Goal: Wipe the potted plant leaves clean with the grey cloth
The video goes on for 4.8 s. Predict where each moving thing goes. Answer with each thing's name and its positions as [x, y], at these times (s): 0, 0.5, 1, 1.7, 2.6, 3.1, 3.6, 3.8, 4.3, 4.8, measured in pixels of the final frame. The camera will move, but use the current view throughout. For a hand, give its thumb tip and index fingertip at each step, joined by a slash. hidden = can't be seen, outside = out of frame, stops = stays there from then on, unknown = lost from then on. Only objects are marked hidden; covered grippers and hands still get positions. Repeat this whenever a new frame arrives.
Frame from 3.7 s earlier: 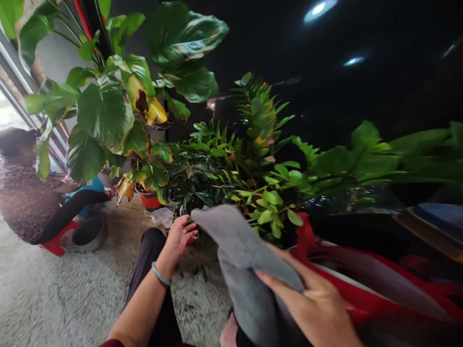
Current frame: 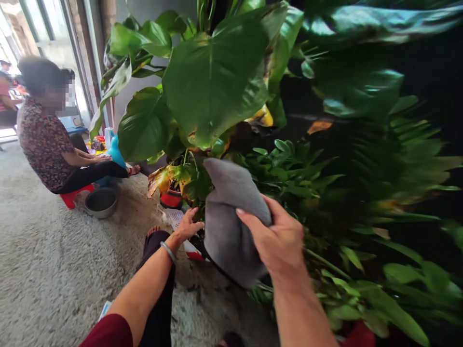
grey cloth: [233, 222] [257, 244] [228, 294] [208, 254] [191, 268] [203, 270] [233, 308] [300, 242] [313, 260] [256, 296]
right hand: [234, 211]/[240, 199] [260, 228]/[266, 214] [238, 278]/[233, 262] [251, 248]/[259, 235] [257, 251]/[254, 244] [270, 260]/[261, 246] [268, 264]/[263, 253] [270, 265]/[266, 255] [305, 278]/[303, 270] [420, 315]/[379, 292]

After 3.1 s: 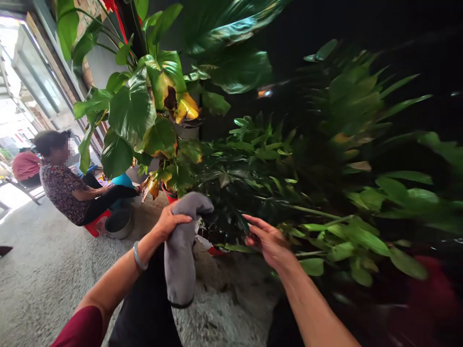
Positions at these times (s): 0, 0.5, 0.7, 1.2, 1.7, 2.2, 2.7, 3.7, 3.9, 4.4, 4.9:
grey cloth: [181, 245] [199, 263] [216, 196] [242, 209] [237, 260] [237, 210] [270, 260] [267, 199] [244, 245] [240, 251] [237, 239]
left hand: [192, 215]/[190, 202] [213, 231]/[212, 218] [225, 190]/[221, 170] [256, 205]/[259, 183] [257, 268]/[270, 248] [244, 204]/[246, 186] [292, 252]/[292, 226] [285, 196]/[277, 171] [270, 238]/[270, 223] [267, 249]/[270, 233] [261, 234]/[260, 221]
right hand: [244, 226]/[241, 218] [249, 232]/[247, 225] [252, 232]/[250, 226] [282, 234]/[285, 229] [361, 231]/[335, 225] [320, 267]/[331, 271] [297, 244]/[306, 251] [307, 246]/[316, 250] [302, 244]/[313, 249] [291, 243]/[305, 248] [292, 242]/[305, 247]

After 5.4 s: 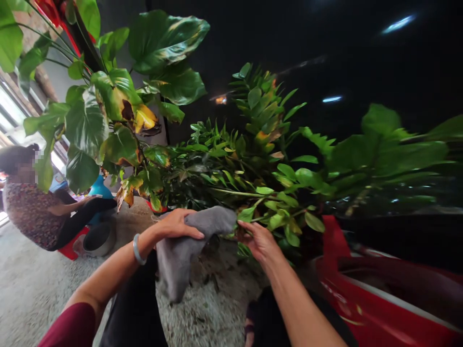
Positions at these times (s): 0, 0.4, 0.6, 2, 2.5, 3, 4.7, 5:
grey cloth: [187, 244] [184, 217] [175, 242] [150, 226] [143, 223] [142, 223] [187, 229] [201, 199]
left hand: [202, 229]/[203, 216] [191, 217]/[189, 199] [189, 235]/[193, 214] [152, 219]/[147, 208] [150, 219]/[146, 214] [142, 212]/[139, 209] [200, 220]/[202, 202] [207, 196]/[203, 174]

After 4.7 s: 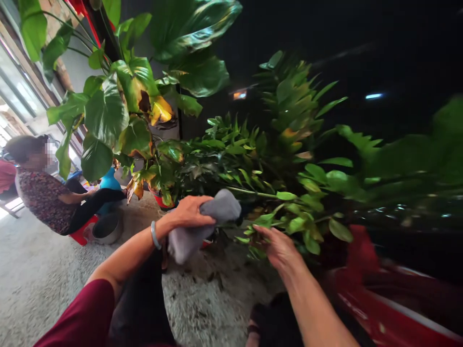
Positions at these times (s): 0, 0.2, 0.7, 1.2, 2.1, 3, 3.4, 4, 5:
grey cloth: [199, 225] [217, 195] [213, 223] [215, 231] [221, 239] [213, 184] [201, 220] [189, 190] [161, 197]
left hand: [214, 217]/[217, 199] [224, 193]/[221, 170] [237, 209]/[235, 190] [239, 222]/[243, 205] [240, 231]/[245, 215] [217, 188]/[214, 166] [210, 215]/[214, 194] [190, 190]/[190, 170] unknown
right hand: [252, 227]/[265, 229] [259, 232]/[271, 232] [263, 237]/[272, 236] [265, 238]/[275, 238] [258, 232]/[272, 233] [259, 232]/[269, 230] [258, 232]/[271, 232] [255, 231]/[265, 230] [252, 225]/[259, 224]

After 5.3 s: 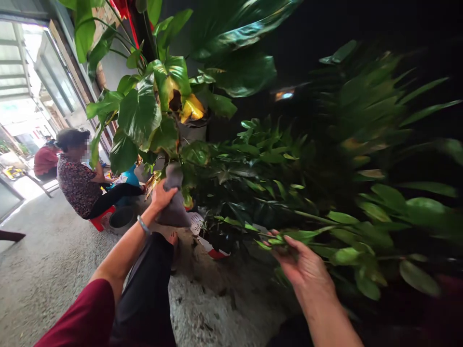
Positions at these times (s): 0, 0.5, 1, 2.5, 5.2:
grey cloth: [174, 197] [190, 197] [198, 181] [248, 213] [221, 295]
left hand: [176, 190]/[172, 183] [191, 194]/[186, 181] [201, 185]/[195, 170] [259, 209]/[263, 182] [250, 296]/[252, 270]
right hand: [281, 238]/[284, 234] [277, 236]/[281, 233] [277, 237]/[282, 236] [287, 245]/[297, 244] unknown

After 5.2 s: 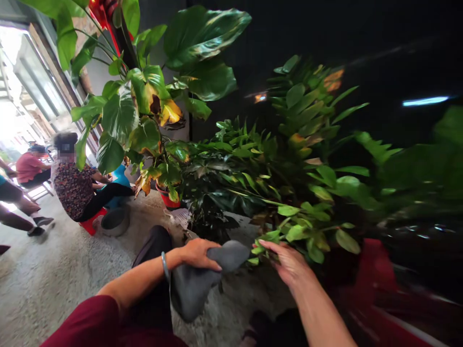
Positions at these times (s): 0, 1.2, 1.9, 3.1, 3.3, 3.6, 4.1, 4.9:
grey cloth: [203, 275] [198, 262] [208, 240] [185, 218] [193, 238] [190, 226] [182, 208] [197, 255]
left hand: [225, 272]/[228, 251] [199, 266]/[201, 236] [176, 205]/[176, 202] [183, 201]/[184, 203] [180, 200]/[183, 202] [181, 200]/[184, 202] [182, 199]/[185, 203] [190, 203]/[190, 202]

